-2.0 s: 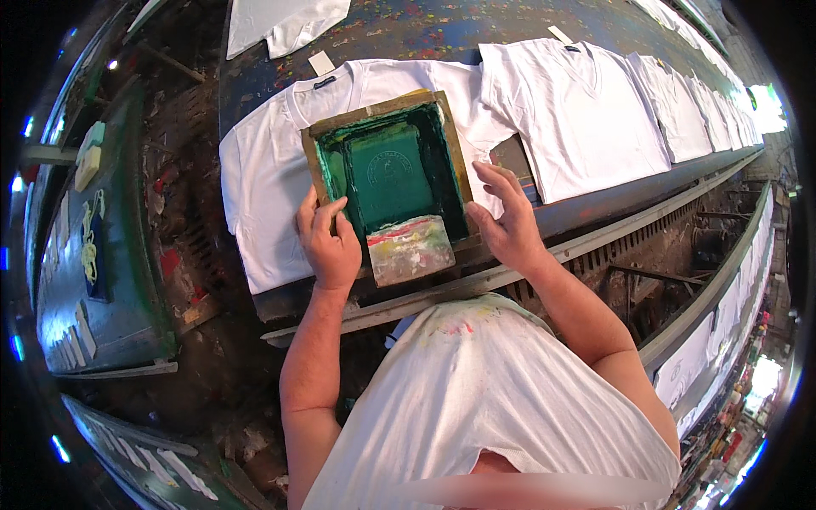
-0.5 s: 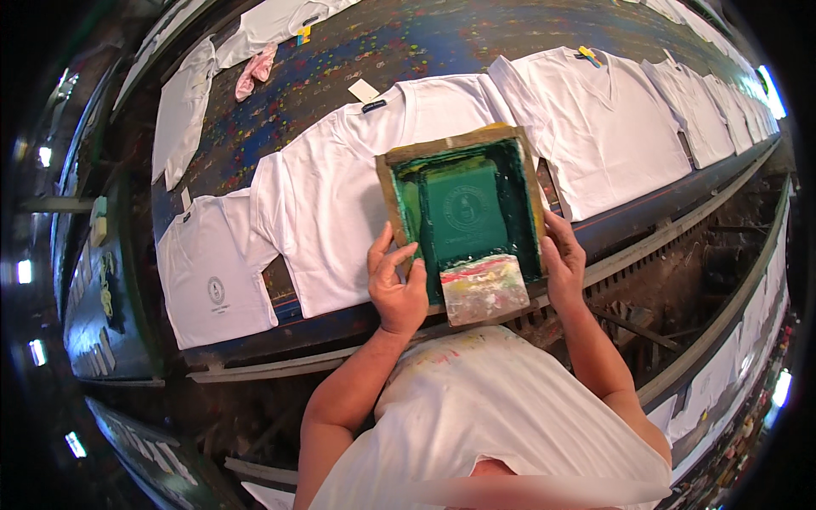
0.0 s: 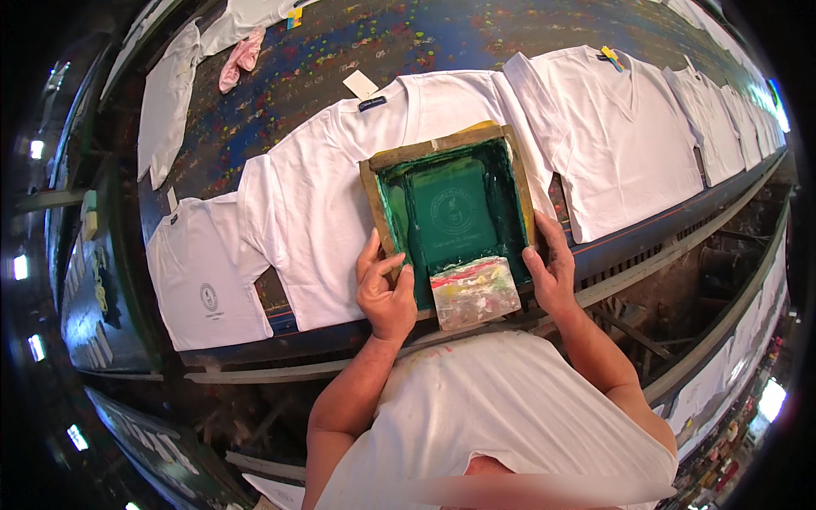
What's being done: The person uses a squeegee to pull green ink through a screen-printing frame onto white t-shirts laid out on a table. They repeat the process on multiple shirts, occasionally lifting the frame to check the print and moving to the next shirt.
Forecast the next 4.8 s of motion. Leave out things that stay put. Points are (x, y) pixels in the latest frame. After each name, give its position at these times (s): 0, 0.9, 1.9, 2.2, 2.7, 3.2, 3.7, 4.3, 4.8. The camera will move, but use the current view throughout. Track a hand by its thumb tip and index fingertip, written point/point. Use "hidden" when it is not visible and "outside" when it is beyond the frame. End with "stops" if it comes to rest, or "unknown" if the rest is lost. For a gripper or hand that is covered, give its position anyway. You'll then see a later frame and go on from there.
paint-stained squeegee: (474, 292) (472, 296) (460, 277) (465, 249) (441, 198) (454, 286) (448, 226) (450, 172) (463, 278)
left hand: (406, 266)/(402, 256) (401, 269)/(397, 263) (378, 226)/(388, 155) (385, 223)/(393, 152) (377, 226)/(385, 156) (370, 232)/(378, 160) (384, 217)/(393, 156) (388, 207)/(397, 155) (390, 213)/(390, 150)
right hand: (526, 250)/(536, 213) (534, 244)/(533, 214) (487, 298)/(471, 279) (501, 252)/(473, 239) (474, 204)/(442, 191) (479, 284)/(466, 277) (492, 227)/(455, 222) (491, 171)/(451, 161) (498, 288)/(467, 277)

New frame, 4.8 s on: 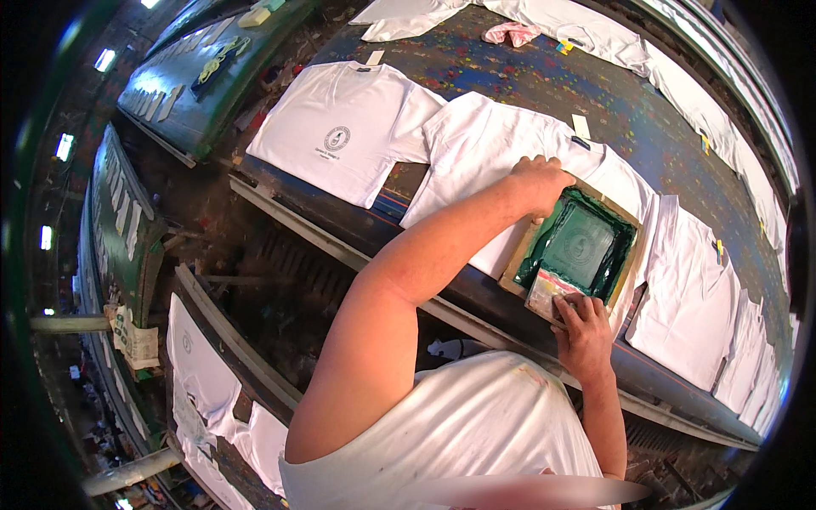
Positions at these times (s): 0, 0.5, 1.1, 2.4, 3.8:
wooden screen-printing frame with green mesh: (575, 249) (578, 251) (579, 245) (692, 335) (689, 331)
paint-stained squeegee: (553, 297) (559, 301) (548, 308) (676, 378) (675, 376)
left hand: (536, 218)/(569, 182) (532, 243)/(540, 221) (519, 245)/(532, 235) (669, 342)/(675, 337) (668, 337)/(675, 325)
right hand: (566, 325)/(561, 297) (614, 317)/(623, 300) (607, 308)/(610, 290) (697, 371)/(705, 357) (703, 378)/(716, 362)

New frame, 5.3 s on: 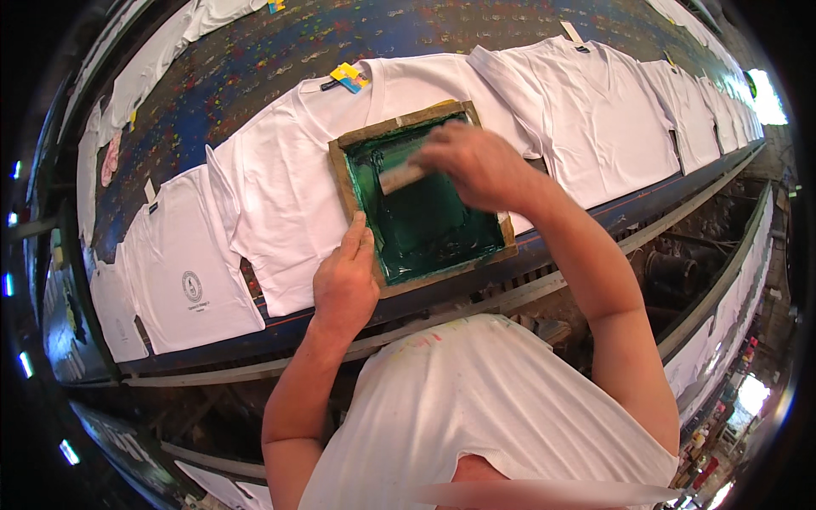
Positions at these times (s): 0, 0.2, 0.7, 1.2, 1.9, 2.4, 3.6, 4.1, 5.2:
wooden screen-printing frame with green mesh: (421, 195) (421, 196) (421, 193) (411, 190) (414, 192) (412, 193) (634, 168) (623, 153) (617, 141)
paint-stained squeegee: (412, 172) (414, 164) (429, 203) (411, 204) (447, 264) (443, 271) (644, 221) (641, 205) (636, 192)
left hand: (360, 259)/(367, 231) (361, 255)/(368, 230) (361, 245)/(365, 222) (350, 242)/(354, 222) (366, 241)/(357, 218) (368, 255)/(376, 242) (611, 196)/(613, 182) (605, 185)/(608, 175) (595, 172)/(596, 163)
right hand: (450, 169)/(421, 162) (450, 164)/(414, 154) (456, 197)/(432, 191) (444, 206)/(407, 200) (481, 242)/(472, 217) (504, 212)/(502, 180) (666, 187)/(659, 174) (656, 174)/(652, 157) (652, 164)/(651, 145)

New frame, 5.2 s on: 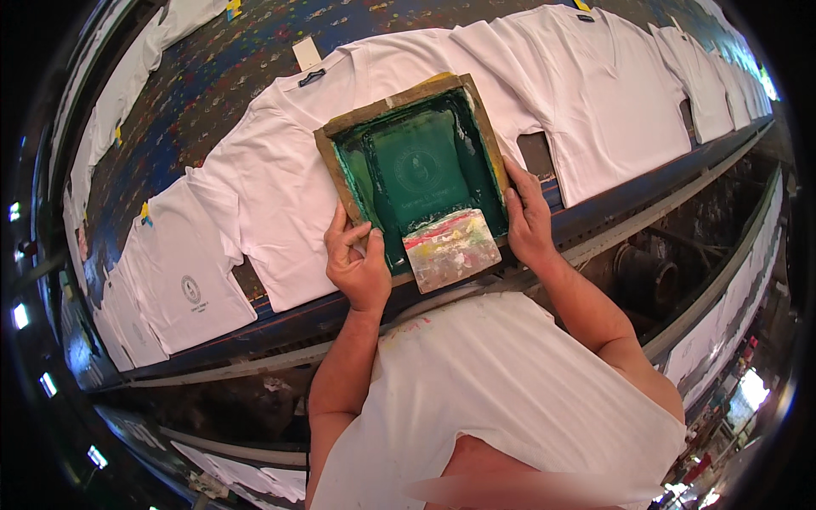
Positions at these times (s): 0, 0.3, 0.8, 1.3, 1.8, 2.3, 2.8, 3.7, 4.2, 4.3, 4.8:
paint-stained squeegee: (450, 250) (449, 250) (447, 249) (440, 242) (461, 161) (464, 123) (420, 209) (436, 235) (405, 134) (413, 163) (439, 244)
left hand: (374, 233)/(367, 224) (372, 232)/(365, 224) (372, 231)/(363, 220) (343, 192)/(333, 126) (363, 181)/(362, 119) (365, 174)/(364, 123) (354, 182)/(360, 115) (345, 187)/(353, 118) (346, 185)/(354, 118) (347, 184)/(354, 118) (352, 199)/(324, 167)
right hand: (509, 192)/(506, 161) (507, 191)/(505, 159) (504, 189)/(502, 159) (470, 264)/(451, 241) (474, 187)/(476, 160) (471, 151)/(476, 128) (458, 218)/(428, 205) (475, 235)/(438, 229) (440, 129)/(406, 123) (451, 158)/(416, 154) (466, 261)/(439, 247)

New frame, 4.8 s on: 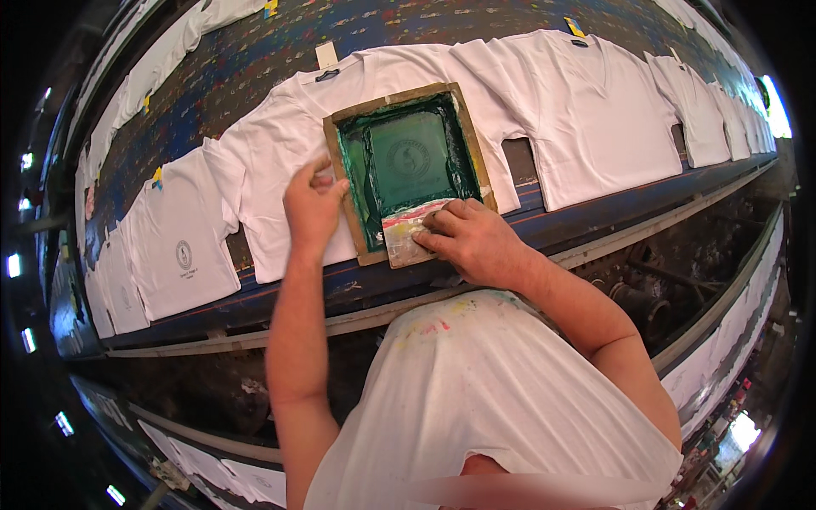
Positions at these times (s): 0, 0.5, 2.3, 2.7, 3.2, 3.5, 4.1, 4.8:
wooden screen-printing frame with green mesh: (408, 171) (404, 170) (645, 214) (651, 187) (675, 191) (679, 199) (637, 156) (624, 143)
paint-stained squeegee: (420, 233) (423, 239) (630, 274) (647, 250) (664, 249) (668, 250) (654, 211) (644, 193)
left hand: (348, 189)/(327, 157) (352, 214)/(348, 198) (624, 227)/(619, 222) (641, 206)/(636, 201) (657, 201)/(660, 182) (657, 203)/(665, 184) (620, 184)/(622, 170) (604, 170)/(606, 158)
right hand: (445, 253)/(419, 235) (498, 173)/(500, 139) (671, 252)/(667, 235) (683, 220)/(675, 203) (702, 235)/(697, 219) (704, 239)/(699, 227) (673, 177)/(667, 163) (663, 166)/(659, 149)

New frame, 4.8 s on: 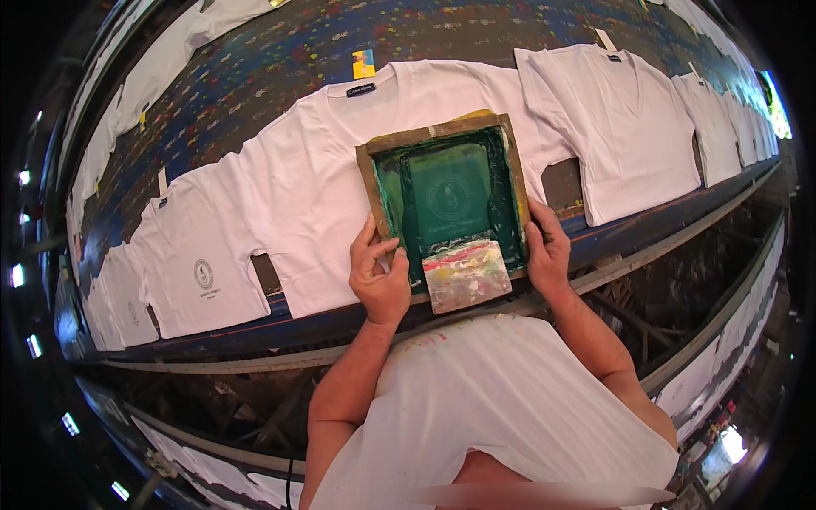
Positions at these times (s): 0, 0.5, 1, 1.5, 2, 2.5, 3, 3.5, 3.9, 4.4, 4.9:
paint-stained squeegee: (465, 275) (463, 275) (462, 272) (458, 263) (438, 163) (453, 250) (438, 162) (458, 237) (440, 167) (455, 264) (451, 291)
left hand: (398, 251)/(396, 239) (395, 249)/(389, 238) (393, 247)/(388, 239) (384, 254)/(384, 228) (382, 251)/(389, 228) (387, 251)/(390, 229) (384, 247)/(389, 224) (388, 244)/(390, 221) stops
right hand: (529, 225)/(527, 200) (527, 221)/(525, 197) (526, 219)/(523, 194) (488, 286)/(470, 268) (482, 168)/(456, 153) (489, 264)/(458, 250) (479, 171)/(447, 155) (499, 231)/(468, 220) (478, 173)/(445, 160) (484, 278)/(460, 267) (466, 292)/(452, 285)

